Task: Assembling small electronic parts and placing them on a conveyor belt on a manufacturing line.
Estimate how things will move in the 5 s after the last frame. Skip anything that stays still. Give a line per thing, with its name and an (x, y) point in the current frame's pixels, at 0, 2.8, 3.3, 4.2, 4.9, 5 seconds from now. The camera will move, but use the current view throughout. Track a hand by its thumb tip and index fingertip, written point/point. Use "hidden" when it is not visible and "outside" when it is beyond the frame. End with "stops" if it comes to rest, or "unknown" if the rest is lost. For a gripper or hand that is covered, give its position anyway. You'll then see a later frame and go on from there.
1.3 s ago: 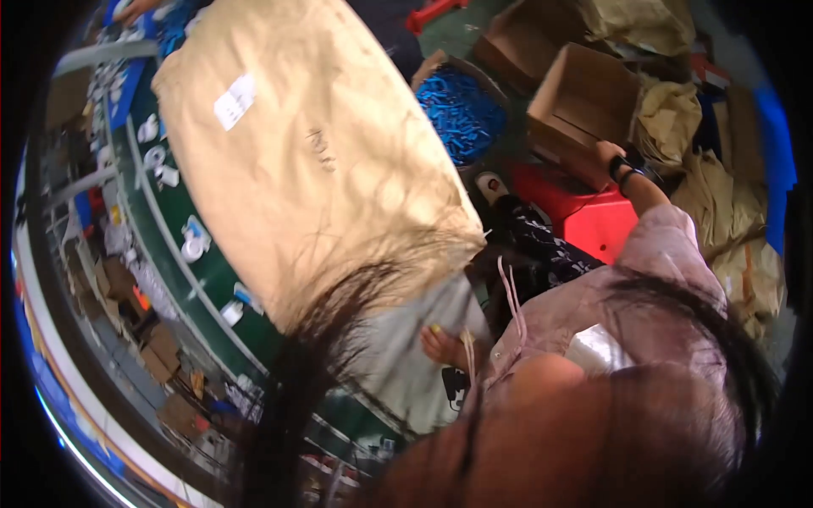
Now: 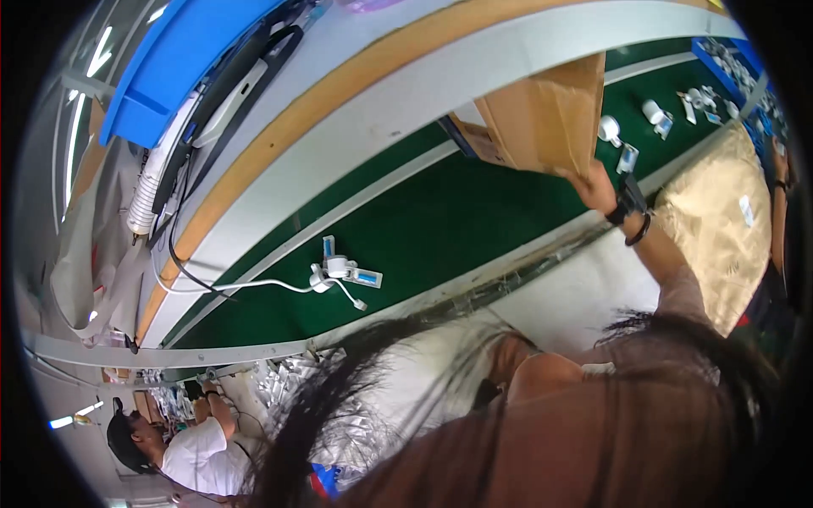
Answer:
left hand: (510, 329)/(505, 313) (634, 351)/(636, 330) (602, 355)/(612, 341) (507, 347)/(508, 336) (512, 346)/(508, 326) (511, 345)/(507, 326)
right hand: (561, 165)/(555, 151) (669, 431)/(667, 429) (717, 460)/(722, 451) (521, 47)/(528, 37) (543, 377)/(535, 364) (549, 392)/(544, 376)

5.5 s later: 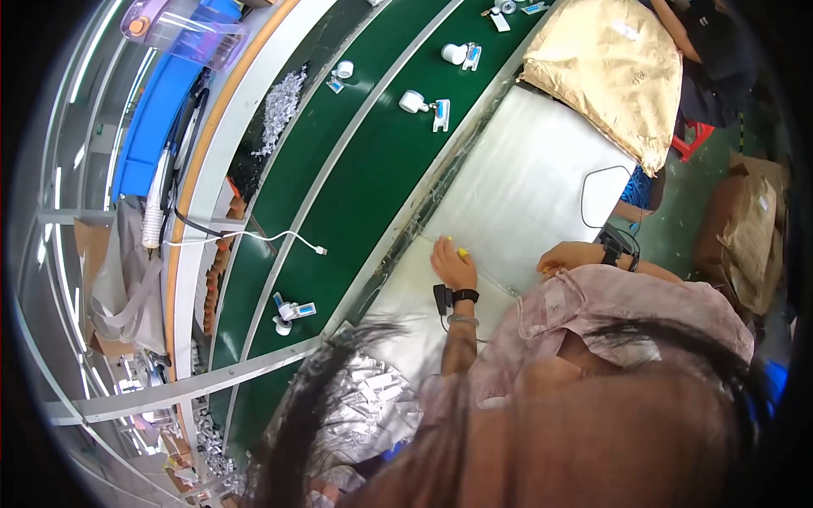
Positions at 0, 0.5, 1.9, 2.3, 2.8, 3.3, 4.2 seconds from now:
white mini fan assembly with blue battery: (426, 108) (422, 127) (530, 238) (523, 250) (493, 237) (490, 241) (512, 237)
left hand: (461, 250)/(450, 238) (434, 147)/(423, 145) (527, 240)/(526, 239) (523, 276)/(525, 272) (493, 265)/(495, 260) (490, 244)/(485, 231) (514, 247)/(507, 221)
right hand: (549, 280)/(542, 272) (561, 221)/(554, 218) (527, 222)/(533, 220) (537, 248)/(540, 245) (499, 233)/(500, 228) (508, 229)/(503, 224) (526, 235)/(525, 231)

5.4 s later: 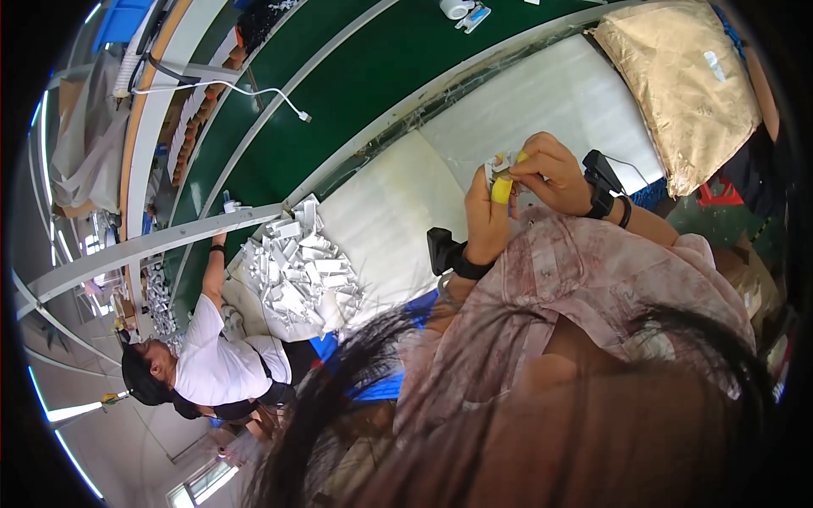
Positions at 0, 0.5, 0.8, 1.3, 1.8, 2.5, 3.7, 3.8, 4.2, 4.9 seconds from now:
white mini fan assembly with blue battery: (502, 175) (458, 142) (390, 96) (352, 81) stops
white mini fan assembly with blue battery: (465, 13) (465, 13) (465, 13) (465, 13) (440, 60) (454, 200) (476, 190) (476, 189) (487, 184) (487, 186)
left hand: (504, 177)/(505, 158) (454, 143)/(465, 140) (379, 99)/(391, 96) (452, 148)/(457, 143) (458, 146)/(454, 137) (492, 166)/(481, 143) (479, 184)/(483, 157) (481, 185)/(484, 157) (495, 190)/(495, 160) (501, 188)/(500, 173)
right hand: (519, 175)/(519, 169) (504, 152)/(498, 142) (499, 88)/(489, 78) (480, 11)/(478, 4) (469, 44)/(468, 46) (505, 162)/(506, 155) (512, 179)/(510, 174) stops

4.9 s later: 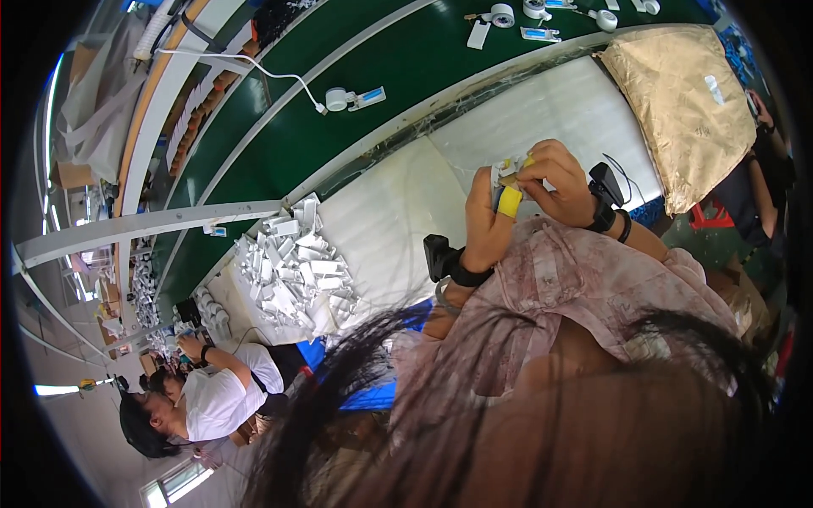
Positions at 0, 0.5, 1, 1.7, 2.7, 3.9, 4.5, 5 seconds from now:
white mini fan assembly with blue battery: (507, 178) (502, 175) (492, 154) (376, 88) (294, 150) stops
white mini fan assembly with blue battery: (490, 23) (490, 23) (490, 23) (490, 23) (452, 35) (474, 181) (472, 203) (470, 201)
left hand: (512, 189)/(511, 175) (510, 183)/(510, 175) (500, 176)/(508, 174) (374, 118)/(386, 115) (476, 173)/(482, 167) (495, 182)/(489, 175) (483, 190)/(487, 184) (477, 185)/(477, 173)
right hand: (522, 184)/(524, 175) (523, 184)/(524, 175) (519, 181)/(518, 171) (513, 164)/(499, 152) (459, 38)/(459, 39) (496, 168)/(492, 160) (514, 197)/(511, 194) (504, 176)/(497, 166)

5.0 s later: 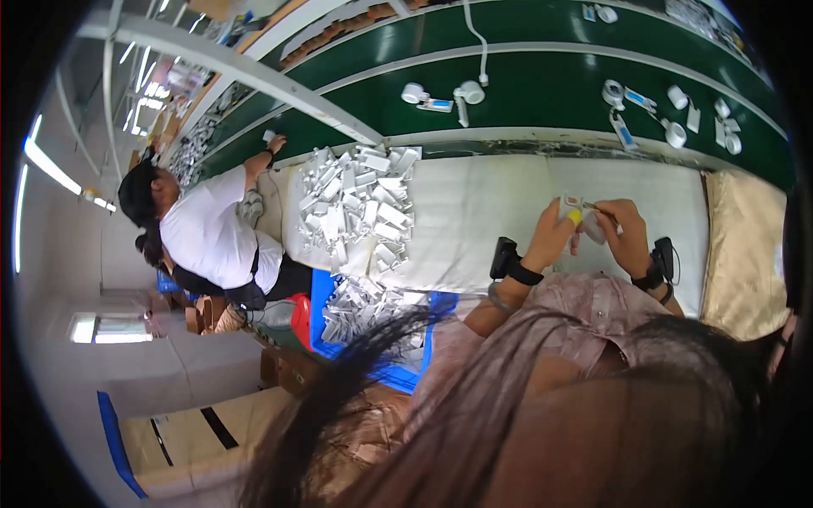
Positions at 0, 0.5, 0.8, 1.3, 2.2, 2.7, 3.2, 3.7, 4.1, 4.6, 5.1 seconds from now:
white mini fan assembly with blue battery: (578, 217) (587, 213) (592, 211) (595, 212) (597, 206) (598, 201) (600, 207) (595, 206) (530, 139) (466, 90) (466, 90)
white mini fan assembly with blue battery: (617, 114) (617, 114) (617, 114) (617, 114) (617, 114) (617, 114) (617, 114) (617, 114) (617, 114) (544, 71) (546, 91)
left hand: (574, 216)/(578, 206) (574, 224)/(584, 205) (580, 232)/(587, 204) (582, 234)/(590, 206) (590, 223)/(591, 203) (591, 221)/(593, 207) (595, 226)/(597, 219) (584, 220)/(590, 212) (519, 136)/(526, 134) (530, 164)/(531, 151) (548, 168)/(529, 141)

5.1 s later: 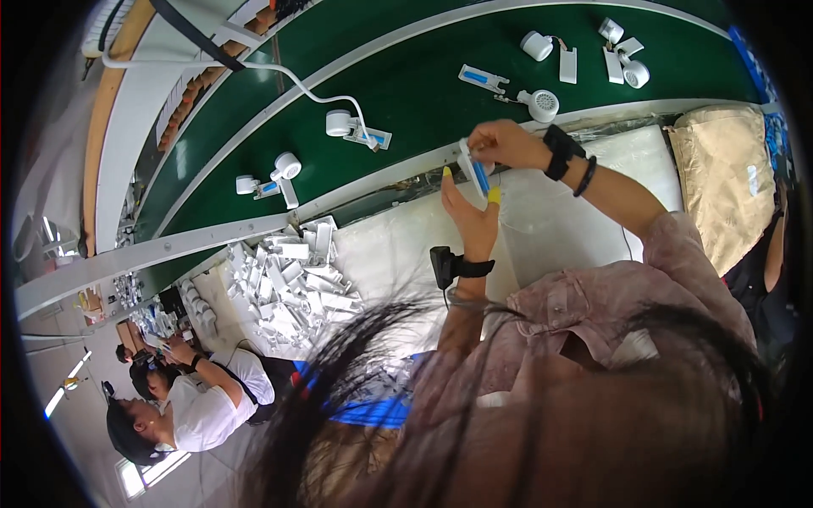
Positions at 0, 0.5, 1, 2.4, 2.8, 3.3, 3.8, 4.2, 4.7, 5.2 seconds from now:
white mini fan assembly with blue battery: (475, 169) (556, 264) (579, 303) (588, 337) (589, 340) (589, 342) (568, 319) (398, 191) (330, 139) (330, 139)
white mini fan assembly with blue battery: (512, 93) (512, 93) (512, 93) (512, 93) (512, 93) (512, 93) (512, 93) (512, 93) (414, 109) (491, 243)
left hand: (487, 193)/(454, 171) (536, 235)/(539, 219) (544, 263)/(548, 243) (556, 291)/(562, 263) (558, 294)/(565, 267) (564, 290)/(568, 270) (540, 270)/(547, 266) (386, 178)/(395, 174) (414, 206)/(411, 194) (478, 235)/(452, 212)
right hand: (479, 157)/(474, 148) (556, 232)/(550, 214) (581, 256)/(594, 252) (576, 284)/(580, 283) (578, 286)/(582, 285) (577, 288)/(580, 288) (561, 275)/(562, 271) (503, 180)/(492, 162) (424, 138)/(420, 126) (478, 229)/(478, 231)

